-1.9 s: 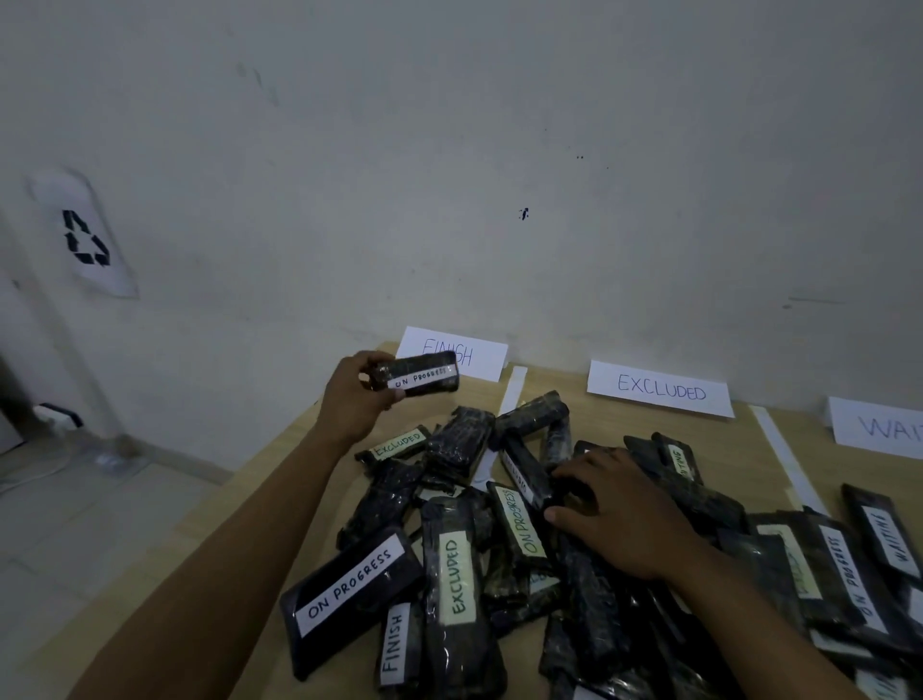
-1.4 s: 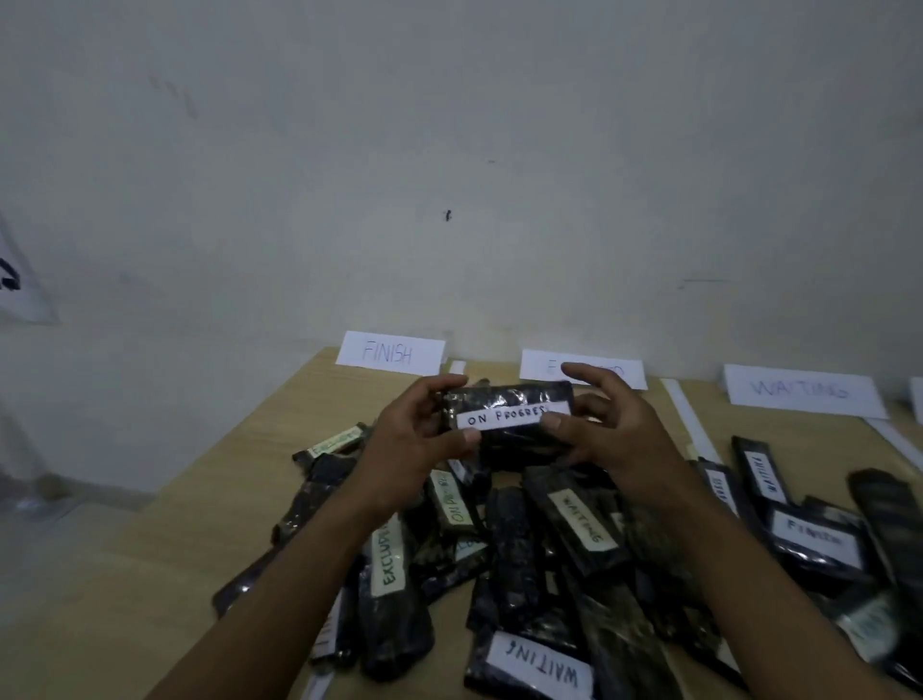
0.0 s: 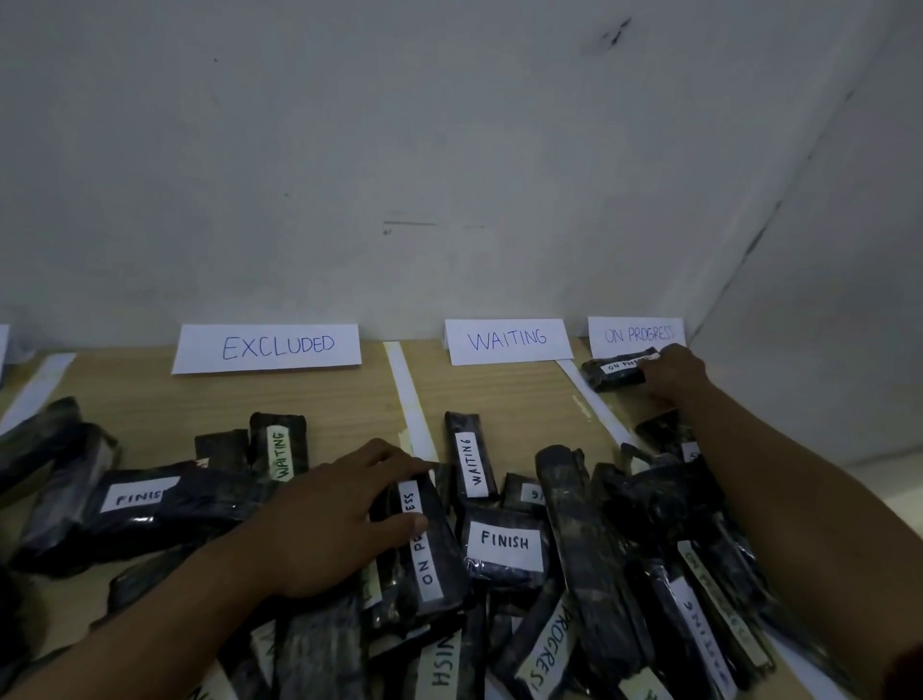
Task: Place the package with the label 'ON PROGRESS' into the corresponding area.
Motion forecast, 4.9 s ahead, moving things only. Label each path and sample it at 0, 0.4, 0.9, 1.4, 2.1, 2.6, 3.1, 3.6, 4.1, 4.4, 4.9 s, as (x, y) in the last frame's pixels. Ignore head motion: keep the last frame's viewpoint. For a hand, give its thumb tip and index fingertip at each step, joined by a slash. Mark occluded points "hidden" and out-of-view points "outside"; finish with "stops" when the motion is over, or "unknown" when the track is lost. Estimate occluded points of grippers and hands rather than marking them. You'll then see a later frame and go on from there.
black EXCLUDED package, white label: (672, 436) (672, 436) (694, 445) (676, 384) (458, 406) (336, 357) (334, 378) (342, 384) (333, 385) stops
slim black WAITING package, white label: (469, 458) (469, 458) (469, 458) (469, 458) (469, 458) (469, 458) (469, 458) (469, 458) (477, 449) (465, 378) (451, 377)
left hand: (430, 512)/(444, 460) (429, 513)/(444, 464) (427, 512)/(440, 461) (427, 511)/(437, 465) (404, 423)/(405, 370) (305, 361)/(292, 315) (318, 385)/(286, 385) (335, 384)/(316, 365) (383, 460)/(384, 461) stops
right hand: (646, 363)/(650, 372) (655, 384)/(661, 369) (699, 449)/(692, 414) (725, 376)/(749, 366) (500, 443)/(528, 417) (437, 499)/(429, 459) (437, 501)/(426, 457) (483, 439)/(467, 408) (453, 445)/(464, 376) (482, 377)/(494, 360) (468, 364)/(480, 366)

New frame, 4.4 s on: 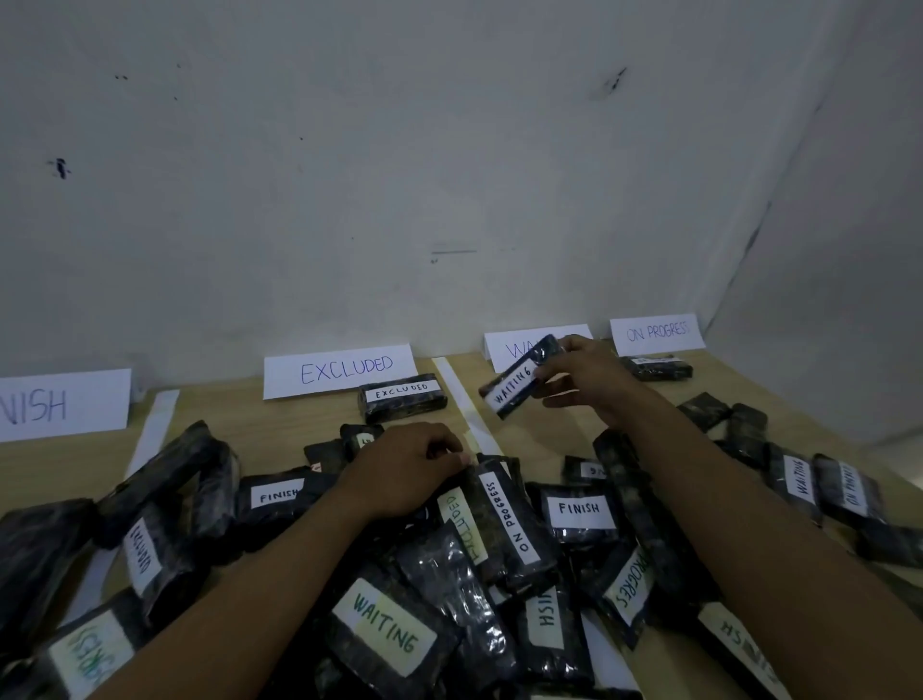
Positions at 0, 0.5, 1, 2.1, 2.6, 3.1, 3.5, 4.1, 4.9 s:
slim black WAITING package, white label: (521, 377) (501, 381) (500, 387) stops
wide black ON PROGRESS package, white label: (513, 520) (513, 520) (513, 520) (588, 429) (759, 350) (714, 357) (705, 358) (720, 362) (720, 362)
flat black FINISH package, pale green label: (702, 411) (702, 411) (702, 411) (702, 411) (702, 411) (702, 411) (702, 411) (704, 388) (756, 369)
left hand: (468, 447)/(466, 452) (464, 447)/(464, 448) (465, 448)/(466, 448) (486, 433)/(490, 440) (595, 402)/(596, 405) (586, 433)/(590, 415) stops
right hand: (537, 374)/(545, 359) (517, 367)/(526, 368) (512, 375)/(531, 362) (605, 416)/(612, 372) (777, 359)/(798, 336) (728, 358)/(738, 360) (723, 351)/(744, 343) (706, 410)/(695, 383) (749, 351)/(734, 354)

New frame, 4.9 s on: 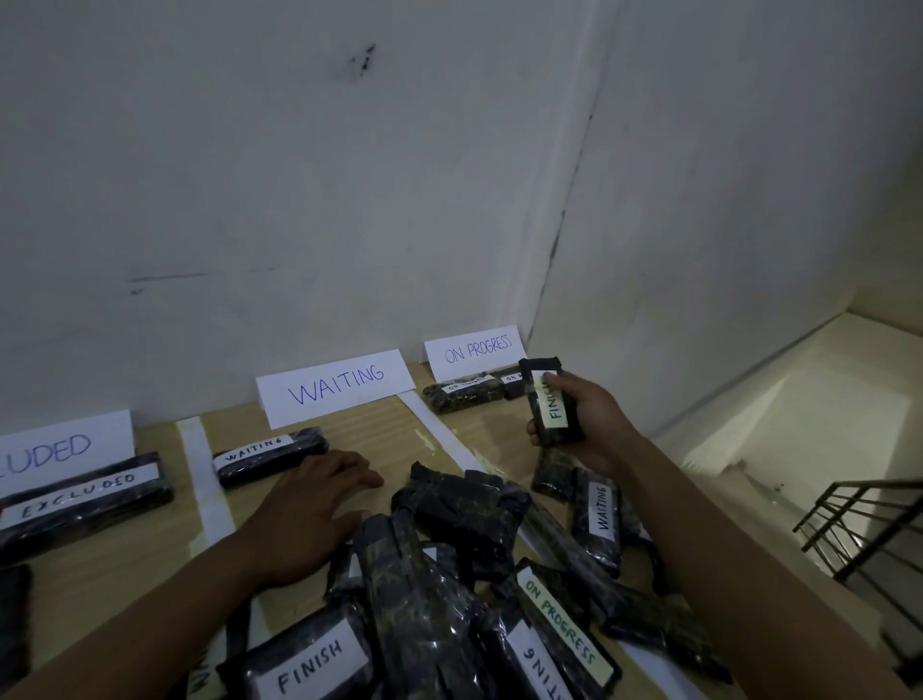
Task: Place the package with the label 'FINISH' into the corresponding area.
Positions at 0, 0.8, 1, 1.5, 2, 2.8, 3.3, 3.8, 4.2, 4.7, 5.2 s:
flat black FINISH package, pale green label: (549, 400) (141, 561) outside outside outside outside stops
left hand: (367, 509)/(386, 475) (69, 560)/(61, 495) unknown
right hand: (543, 377)/(529, 382) (248, 576)/(261, 531) outside unknown

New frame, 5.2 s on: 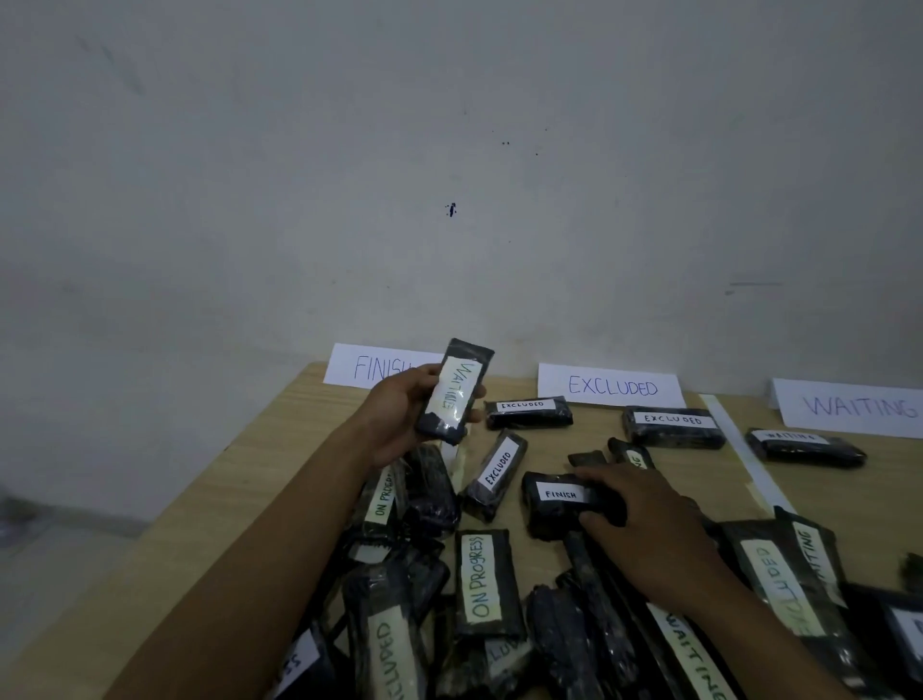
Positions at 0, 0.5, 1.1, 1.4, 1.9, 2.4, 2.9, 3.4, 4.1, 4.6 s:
black WAITING package, pale green label: (454, 390) (458, 409) (597, 430) (776, 407) outside (900, 460) (914, 462) stops
short thick black FINISH package, white label: (564, 502) (564, 502) (564, 502) (564, 502) (564, 502) (564, 502) (567, 504) (552, 494) (373, 392) (369, 403)
left hand: (439, 381)/(470, 373) (453, 399)/(464, 395) (555, 447)/(577, 404) (652, 480)/(683, 442) (730, 534)/(750, 504) (716, 512)/(742, 505) (558, 479)/(567, 459) (551, 480)/(562, 456) (366, 396)/(351, 384) (355, 384)/(347, 398)
right hand: (578, 501)/(570, 452) (579, 502)/(570, 454) (618, 438)/(628, 408) (812, 418)/(819, 395) outside (917, 450)/outside (682, 541)/(671, 511) (683, 556)/(672, 528) (530, 503)/(519, 451) (506, 531)/(496, 485)

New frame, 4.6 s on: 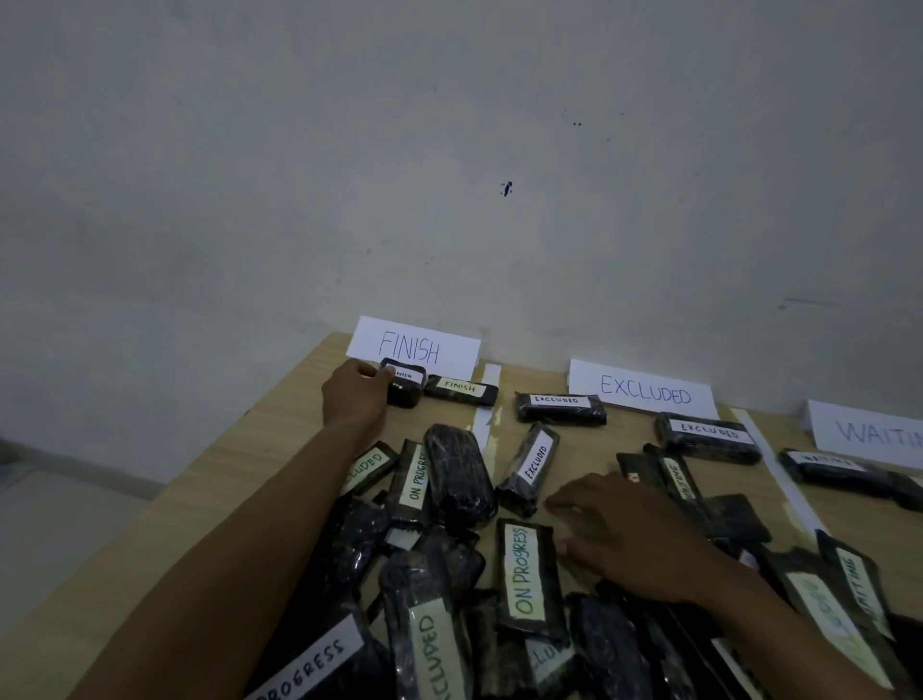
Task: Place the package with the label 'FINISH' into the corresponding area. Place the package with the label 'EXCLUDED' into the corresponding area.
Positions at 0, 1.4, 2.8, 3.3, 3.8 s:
thick black EXCLUDED package, white label: (459, 473) (464, 487) (452, 413) (611, 417) (597, 401)
left hand: (388, 361)/(377, 374) (456, 532)/(491, 462) (446, 399)/(447, 380) (574, 455)/(545, 419) (480, 471)/(491, 439)
right hand: (549, 530)/(537, 481) (553, 531)/(541, 482) (559, 523)/(544, 476) (634, 431)/(635, 394) (614, 416)/(624, 392)

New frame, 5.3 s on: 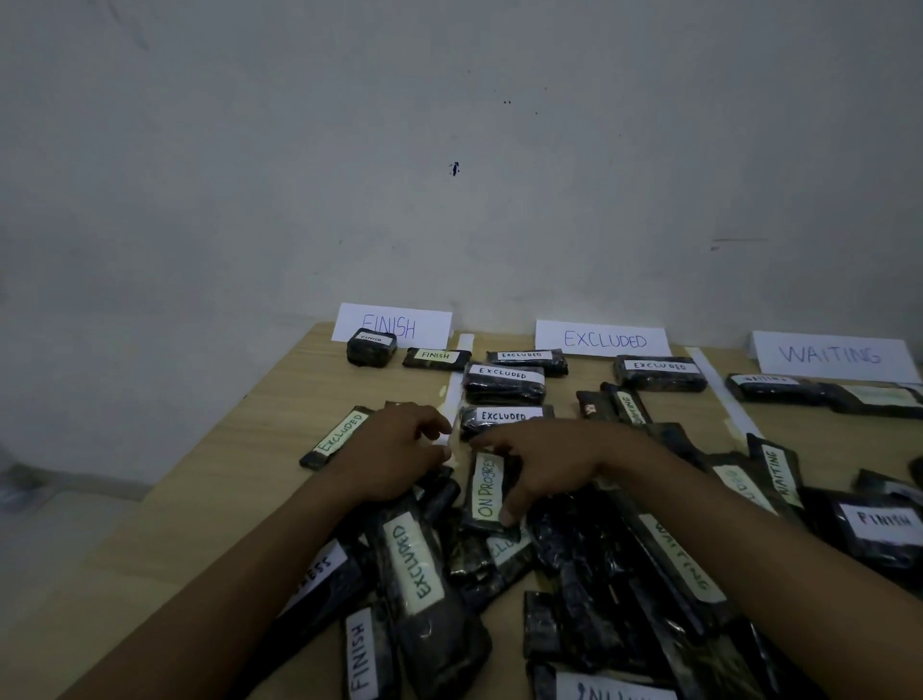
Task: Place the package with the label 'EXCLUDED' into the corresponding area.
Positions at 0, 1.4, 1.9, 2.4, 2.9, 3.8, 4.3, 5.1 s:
black ON PROGRESS package, pale green label: (489, 488) outside outside outside stops
black Excluded package, pale green label: hidden outside outside outside outside outside (766, 374) (670, 400)
left hand: (449, 446)/(450, 427) outside outside outside outside outside (832, 459)/(813, 438) (631, 448)/(628, 414)
right hand: (498, 514)/(467, 431) outside outside outside outside outside (798, 372)/(800, 360) (660, 392)/(655, 369)

